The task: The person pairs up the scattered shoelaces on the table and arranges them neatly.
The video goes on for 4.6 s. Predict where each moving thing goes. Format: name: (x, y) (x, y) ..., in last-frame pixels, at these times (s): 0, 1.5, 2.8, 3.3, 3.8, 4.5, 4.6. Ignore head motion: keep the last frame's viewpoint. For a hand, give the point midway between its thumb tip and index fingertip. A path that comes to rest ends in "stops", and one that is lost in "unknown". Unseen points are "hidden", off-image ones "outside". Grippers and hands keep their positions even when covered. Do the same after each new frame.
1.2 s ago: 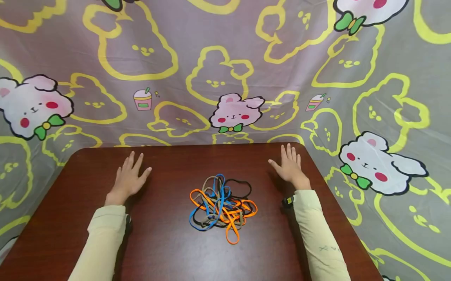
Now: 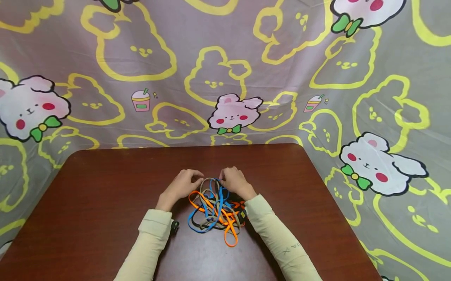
blue shoelace: (221, 194) (219, 184) (218, 171) stops
left hand: (203, 179) (204, 175) (184, 158) (176, 156) (170, 155) stops
right hand: (220, 182) (212, 176) (227, 179) (237, 178) (238, 180) stops

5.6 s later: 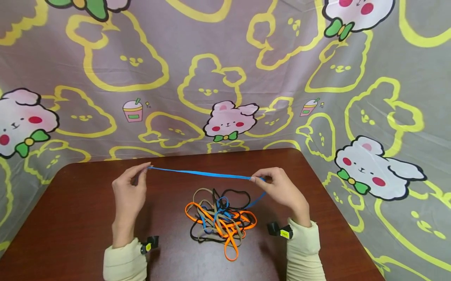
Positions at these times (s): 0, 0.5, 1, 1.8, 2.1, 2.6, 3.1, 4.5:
blue shoelace: (208, 174) (207, 175) (204, 174) (202, 175) (202, 173) (201, 178) (198, 174) (199, 169)
left hand: (146, 166) (142, 168) (134, 170) (120, 176) (121, 174) (118, 181) (119, 179) (126, 176)
right hand: (251, 182) (257, 177) (262, 176) (273, 173) (276, 169) (274, 169) (270, 167) (269, 163)

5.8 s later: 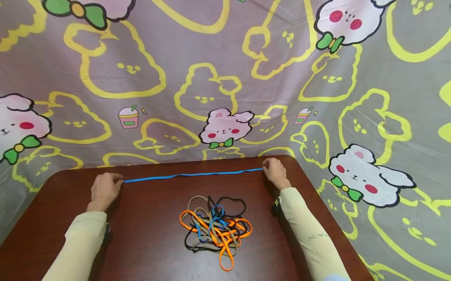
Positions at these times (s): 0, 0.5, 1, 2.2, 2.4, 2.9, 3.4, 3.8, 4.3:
blue shoelace: (213, 216) (213, 216) (213, 216) (194, 214) (196, 200) (204, 191) (205, 189) (208, 185) (205, 179)
left hand: (121, 180) (159, 181) (182, 186) (192, 189) (196, 192) (194, 203) (186, 196) (178, 191) (166, 184)
right hand: (262, 166) (236, 178) (218, 214) (189, 204) (195, 196) (207, 191) (215, 187) (225, 182) (235, 177)

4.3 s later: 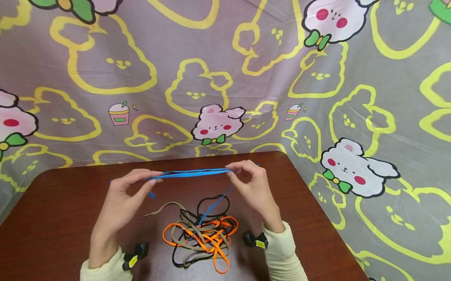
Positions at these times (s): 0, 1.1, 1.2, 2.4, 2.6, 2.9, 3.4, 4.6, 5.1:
blue shoelace: (197, 174) (196, 167) (196, 167) (192, 162) (190, 163) (189, 164) (185, 166) stops
left hand: (158, 179) (139, 172) (138, 172) (117, 166) (112, 165) (105, 164) (90, 169) (87, 171) (81, 170)
right hand: (227, 171) (247, 163) (249, 163) (260, 159) (261, 158) (264, 157) (268, 157) (272, 160) (272, 162)

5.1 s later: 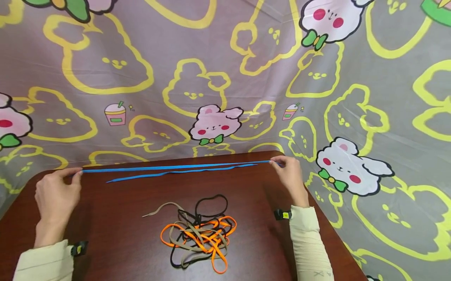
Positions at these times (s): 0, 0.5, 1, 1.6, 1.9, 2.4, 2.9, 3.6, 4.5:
blue shoelace: (180, 167) (180, 171) (182, 176) (185, 181) (184, 177) (183, 174) stops
left hand: (76, 171) (87, 180) (92, 186) (99, 196) (101, 191) (101, 188) (102, 186) (104, 187) (119, 180)
right hand: (270, 161) (267, 165) (266, 170) (264, 174) (262, 172) (261, 171) (260, 169) (259, 170) (244, 169)

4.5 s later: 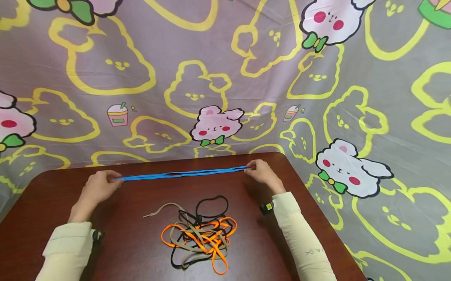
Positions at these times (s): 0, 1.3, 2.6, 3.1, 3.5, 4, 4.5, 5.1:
black shoelace: (211, 198) (195, 209) (198, 185) (197, 181) (194, 177) (194, 169) (195, 167) (196, 164)
left hand: (121, 180) (186, 202) (195, 184) (184, 184) (174, 181) (163, 171) (161, 171) (151, 170)
right hand: (245, 170) (193, 212) (201, 184) (211, 176) (215, 173) (226, 164) (234, 160) (246, 154)

